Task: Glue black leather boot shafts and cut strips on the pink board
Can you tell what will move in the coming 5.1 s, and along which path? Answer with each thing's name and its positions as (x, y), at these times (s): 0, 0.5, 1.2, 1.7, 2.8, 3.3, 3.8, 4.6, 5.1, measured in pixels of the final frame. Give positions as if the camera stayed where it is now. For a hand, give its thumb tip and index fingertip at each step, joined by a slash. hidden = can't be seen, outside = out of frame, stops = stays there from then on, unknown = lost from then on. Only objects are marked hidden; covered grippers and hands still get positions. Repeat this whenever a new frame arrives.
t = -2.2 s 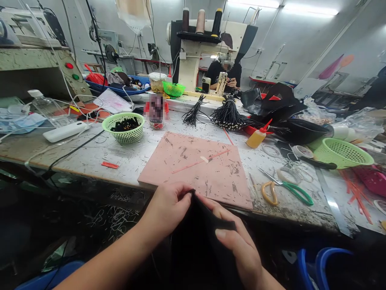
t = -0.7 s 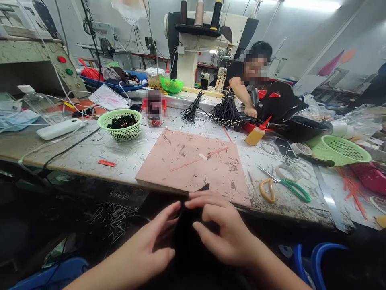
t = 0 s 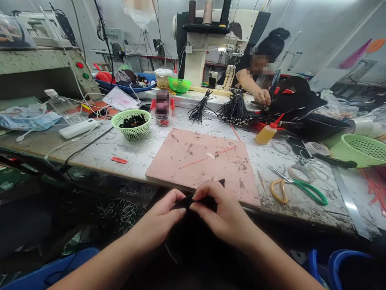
black leather boot shaft: (194, 238) (195, 239) (193, 241) (196, 235) (197, 237) (197, 240) (200, 233) (205, 224) (202, 221)
left hand: (188, 209)/(189, 205) (187, 209)/(191, 206) (189, 202)/(189, 211) (189, 200)/(187, 209) (197, 205)/(204, 206) (201, 203)/(197, 209) (199, 205)/(201, 208) (202, 199)/(209, 199) (200, 196)/(206, 193)
right hand: (196, 203)/(196, 202) (198, 202)/(200, 206) (197, 202)/(198, 206) (204, 199)/(209, 202) (208, 195)/(209, 199) (208, 199)/(203, 201) (213, 191)/(209, 191) (212, 177)/(212, 182) (211, 172)/(209, 180)

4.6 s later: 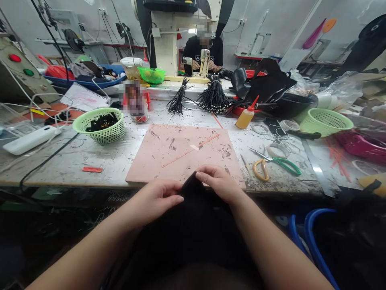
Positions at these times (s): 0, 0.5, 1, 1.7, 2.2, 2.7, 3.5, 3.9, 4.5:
black leather boot shaft: (192, 226) (188, 223) (184, 223) (179, 223) (186, 221) (236, 225) (158, 245) (154, 244) (153, 240)
left hand: (186, 199)/(194, 198) (183, 197)/(190, 192) (182, 189)/(167, 195) (175, 188)/(155, 199) unknown
right hand: (194, 174)/(196, 178) (191, 170)/(192, 177) (186, 172)/(188, 180) (200, 181)/(199, 181) (241, 197)/(233, 207) (253, 273)/(257, 274) (165, 233)/(186, 254) (169, 217)/(183, 242) (169, 209)/(180, 231)

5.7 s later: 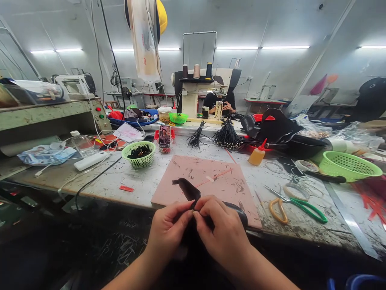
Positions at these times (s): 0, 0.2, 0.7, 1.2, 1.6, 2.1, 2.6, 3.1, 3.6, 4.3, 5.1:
black leather boot shaft: (192, 238) (192, 237) (192, 236) (196, 236) (198, 237) (200, 236) (196, 236) (198, 237) (197, 241) (193, 236) (194, 233)
left hand: (192, 213)/(196, 205) (191, 212)/(195, 203) (190, 208)/(193, 205) (194, 207)/(196, 204) (196, 209)/(195, 205) (195, 207)/(195, 203) (191, 212)/(185, 211) (193, 209)/(184, 214) (198, 218)/(192, 209) (188, 214)/(198, 206) (194, 214)/(198, 216)
right hand: (201, 210)/(201, 221) (203, 211)/(202, 219) (202, 212)/(201, 214) (206, 206)/(206, 213) (206, 210)/(208, 209) (209, 204)/(211, 212) (207, 214)/(208, 209) (206, 209)/(211, 214) (202, 213)/(204, 215) (201, 206)/(203, 207) (203, 206)/(205, 208)

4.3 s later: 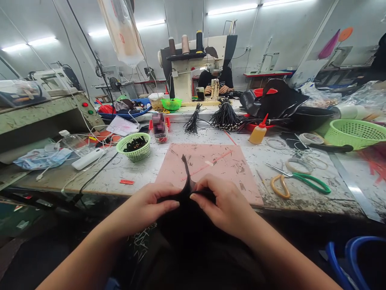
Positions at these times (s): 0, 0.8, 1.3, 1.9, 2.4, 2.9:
black leather boot shaft: (187, 226) (187, 223) (186, 223) (190, 220) (193, 217) (190, 216)
left hand: (181, 204)/(191, 195) (186, 204)/(190, 205) (186, 204)/(197, 200) (188, 202)/(197, 191) (188, 203)/(200, 182) (191, 191)/(194, 193)
right hand: (194, 194)/(197, 195) (196, 194)/(198, 196) (196, 193)/(199, 196) (200, 189)/(204, 195) stops

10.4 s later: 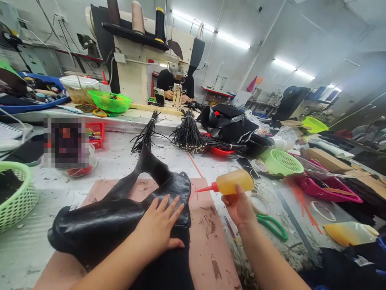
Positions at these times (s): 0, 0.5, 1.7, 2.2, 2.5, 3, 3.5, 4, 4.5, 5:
yellow glue bottle with red nozzle: (233, 183) (225, 181) (223, 183) (223, 183) (223, 184) (223, 185) (226, 188) (225, 189) (225, 190) (227, 199)
right hand: (235, 182)/(234, 177) (223, 182)/(225, 178) (221, 185)/(224, 180) (221, 185)/(225, 181) (221, 185)/(225, 181) (221, 186)/(224, 182) (223, 190)/(227, 183) (222, 191)/(225, 186) (222, 194)/(227, 186) (223, 204)/(229, 194)

